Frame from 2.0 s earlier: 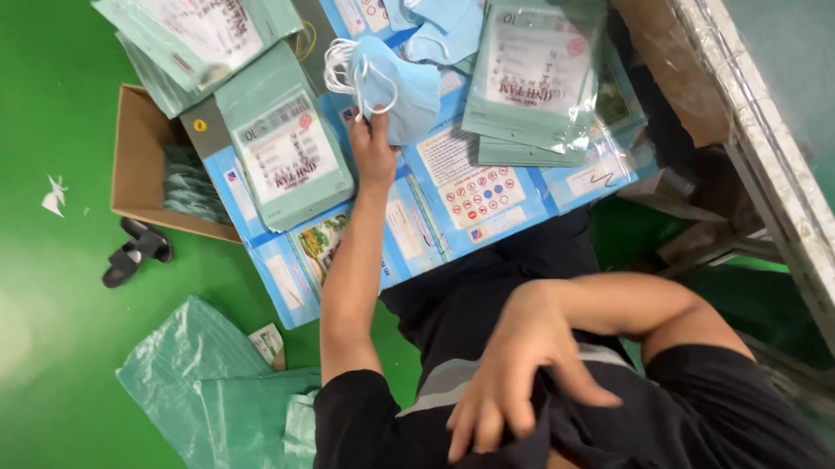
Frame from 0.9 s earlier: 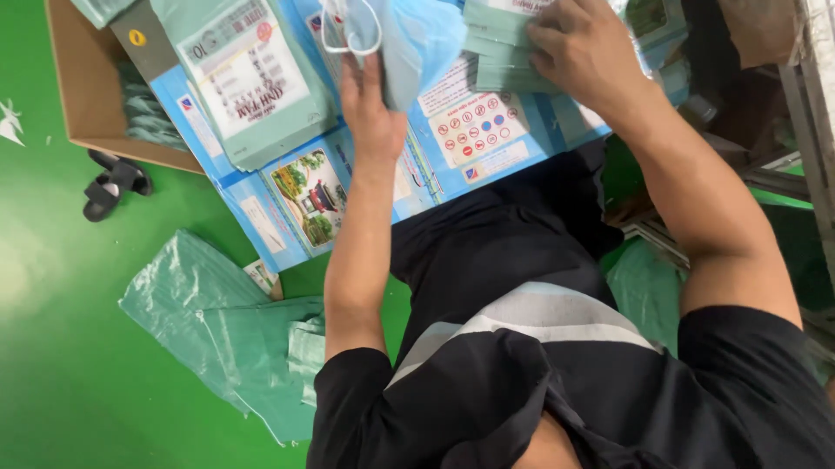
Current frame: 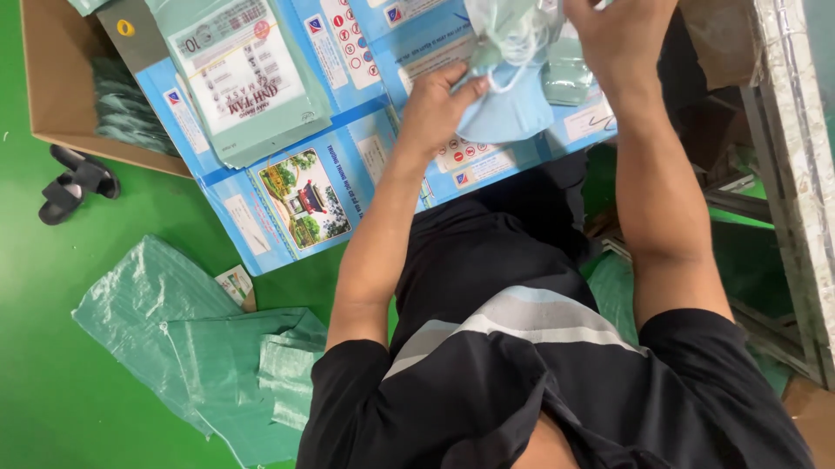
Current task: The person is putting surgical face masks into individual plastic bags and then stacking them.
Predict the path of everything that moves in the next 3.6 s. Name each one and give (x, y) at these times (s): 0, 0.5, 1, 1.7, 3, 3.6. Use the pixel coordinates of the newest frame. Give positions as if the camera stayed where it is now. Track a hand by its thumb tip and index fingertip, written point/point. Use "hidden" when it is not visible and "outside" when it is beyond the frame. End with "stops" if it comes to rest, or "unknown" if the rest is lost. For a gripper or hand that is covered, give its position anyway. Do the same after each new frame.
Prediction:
stack of blue face masks: (509, 89) (518, 74) (524, 80) (546, 16) (527, 169) (519, 168)
green printed plastic bag: (561, 16) (537, 5) (553, 6) (540, 16) (534, 159) (525, 162)
left hand: (488, 75)/(489, 70) (484, 79)/(485, 66) (499, 79)/(474, 44) (463, 60)/(480, 50) (519, 147)/(519, 128) (513, 146)/(519, 138)

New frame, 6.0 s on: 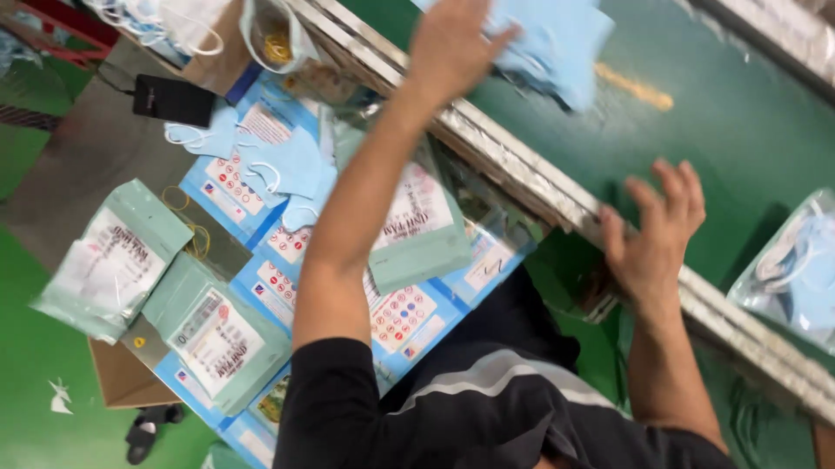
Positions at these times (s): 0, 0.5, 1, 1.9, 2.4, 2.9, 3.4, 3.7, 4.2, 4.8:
stack of blue face masks: (548, 42) (557, 103) (569, 94) (567, 111) (375, 239) (315, 309) (335, 315) (332, 310) (323, 287) (381, 283)
green printed plastic bag: (407, 215) (407, 215) (407, 215) (407, 215) (407, 215) (407, 215) (407, 215) (407, 215) (401, 215) (360, 230)
left hand: (520, 32)/(494, 2) (547, 163)/(560, 66) (558, 114)/(550, 68) (553, 123)/(548, 74) (326, 286)/(328, 254) (309, 336)/(308, 314) (340, 330)/(283, 316) (326, 320)/(310, 311) (309, 311)/(301, 280) (358, 284)/(358, 271)
right hand: (607, 210)/(629, 183) (579, 74)/(576, 76) (583, 118)/(603, 85) (552, 141)/(556, 112) (429, 302)/(411, 262) (321, 330)/(318, 286) (350, 323)/(328, 286) (356, 320)/(327, 284) (410, 226)/(397, 229) (363, 247)/(363, 255)

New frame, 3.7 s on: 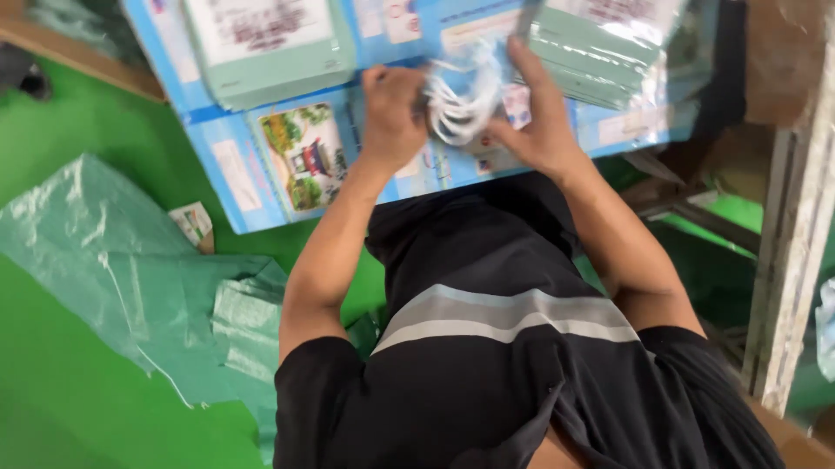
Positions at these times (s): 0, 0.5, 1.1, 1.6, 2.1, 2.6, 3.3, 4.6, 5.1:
stack of blue face masks: (463, 91) (490, 52) (540, 98) (559, 105) (637, 30) (582, 123) (564, 150) (606, 177) outside
green printed plastic bag: (607, 33) (597, 38) (596, 9) (640, 24) (653, 14) (590, 113) (572, 148) (606, 168) outside
left hand: (428, 102)/(425, 76) (472, 65)/(460, 21) (532, 79)/(525, 66) (546, 87)/(539, 57) (507, 52)/(552, 52) (538, 114)/(545, 92) (571, 141)/(580, 129) (598, 118)/(603, 107) outside
right hand: (484, 123)/(515, 47) (622, 56)/(614, 46) (619, 27)/(627, 35) (601, 90)/(612, 27) (582, 92)/(591, 62) (595, 165)/(680, 109) (604, 141)/(612, 130) (729, 126)/(751, 126) unknown

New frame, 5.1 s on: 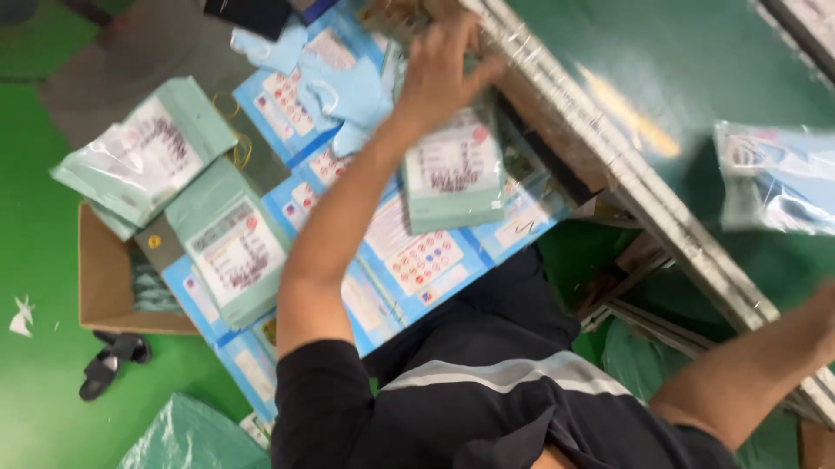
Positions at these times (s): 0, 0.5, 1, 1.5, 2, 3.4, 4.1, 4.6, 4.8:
stack of blue face masks: hidden outside (655, 76) (532, 127) (363, 251) (232, 349) (370, 263) (363, 281) (356, 262)
left hand: (501, 66)/(478, 29) outside (635, 123)/(639, 26) (503, 145)/(509, 118) (373, 278)/(352, 251) (232, 298)/(228, 284) (338, 292)/(264, 287) (366, 292)/(343, 276) (350, 283)/(333, 278)

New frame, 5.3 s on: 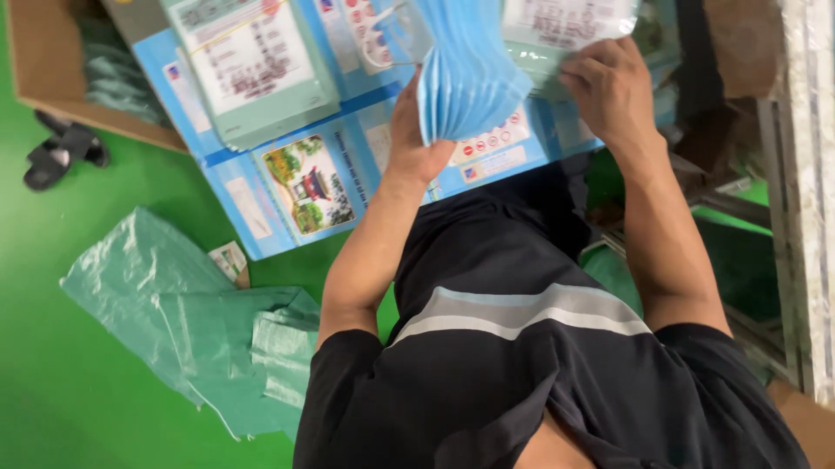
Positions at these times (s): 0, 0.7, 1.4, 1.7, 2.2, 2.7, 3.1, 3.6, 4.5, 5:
stack of blue face masks: (467, 68) (462, 66) (464, 63) (472, 84) (423, 92) (409, 105) (417, 92) (432, 79) (476, 84) (553, 61)
green printed plastic bag: (568, 29) (573, 25) (585, 10) (566, 6) stops
left hand: (419, 72)/(443, 60) (417, 81)/(443, 58) (436, 83)/(460, 56) (436, 98)/(429, 60) (449, 112)/(438, 74) (406, 116)/(426, 81) (403, 101)/(426, 74) (439, 103)/(426, 67) (445, 85)/(428, 73) unknown
right hand: (566, 81)/(566, 73) (573, 78)/(568, 69) (561, 64)/(571, 52) (537, 95)/(509, 89) (471, 174)/(450, 81) (432, 208)/(427, 125) (422, 162)/(438, 106) (445, 116)/(464, 97) (489, 96)/(503, 31) (572, 63)/(581, 26)

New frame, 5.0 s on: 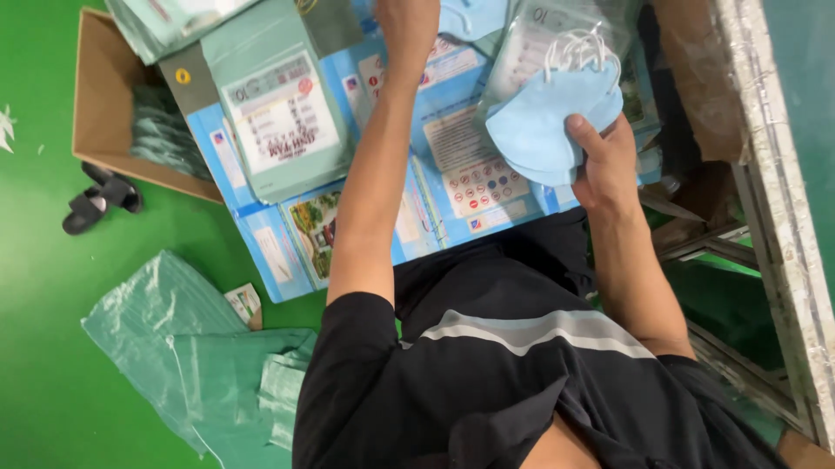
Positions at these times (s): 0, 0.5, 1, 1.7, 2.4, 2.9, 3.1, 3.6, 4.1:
stack of blue face masks: (555, 117) (541, 114) (421, 148) (427, 115) (508, 114) (507, 155) (503, 151) (530, 145) (578, 96)
green printed plastic bag: (555, 46) (555, 46) (555, 46) (541, 87) (574, 86) (546, 91) (537, 92) (609, 91) (598, 91)
right hand: (570, 120)/(579, 88) (558, 126)/(592, 67) (424, 183)/(451, 81) (537, 122)/(534, 110) (513, 126)/(515, 108) (553, 100)/(556, 101) (522, 138)/(522, 132) (556, 137)/(562, 104) (536, 147)/(535, 117)

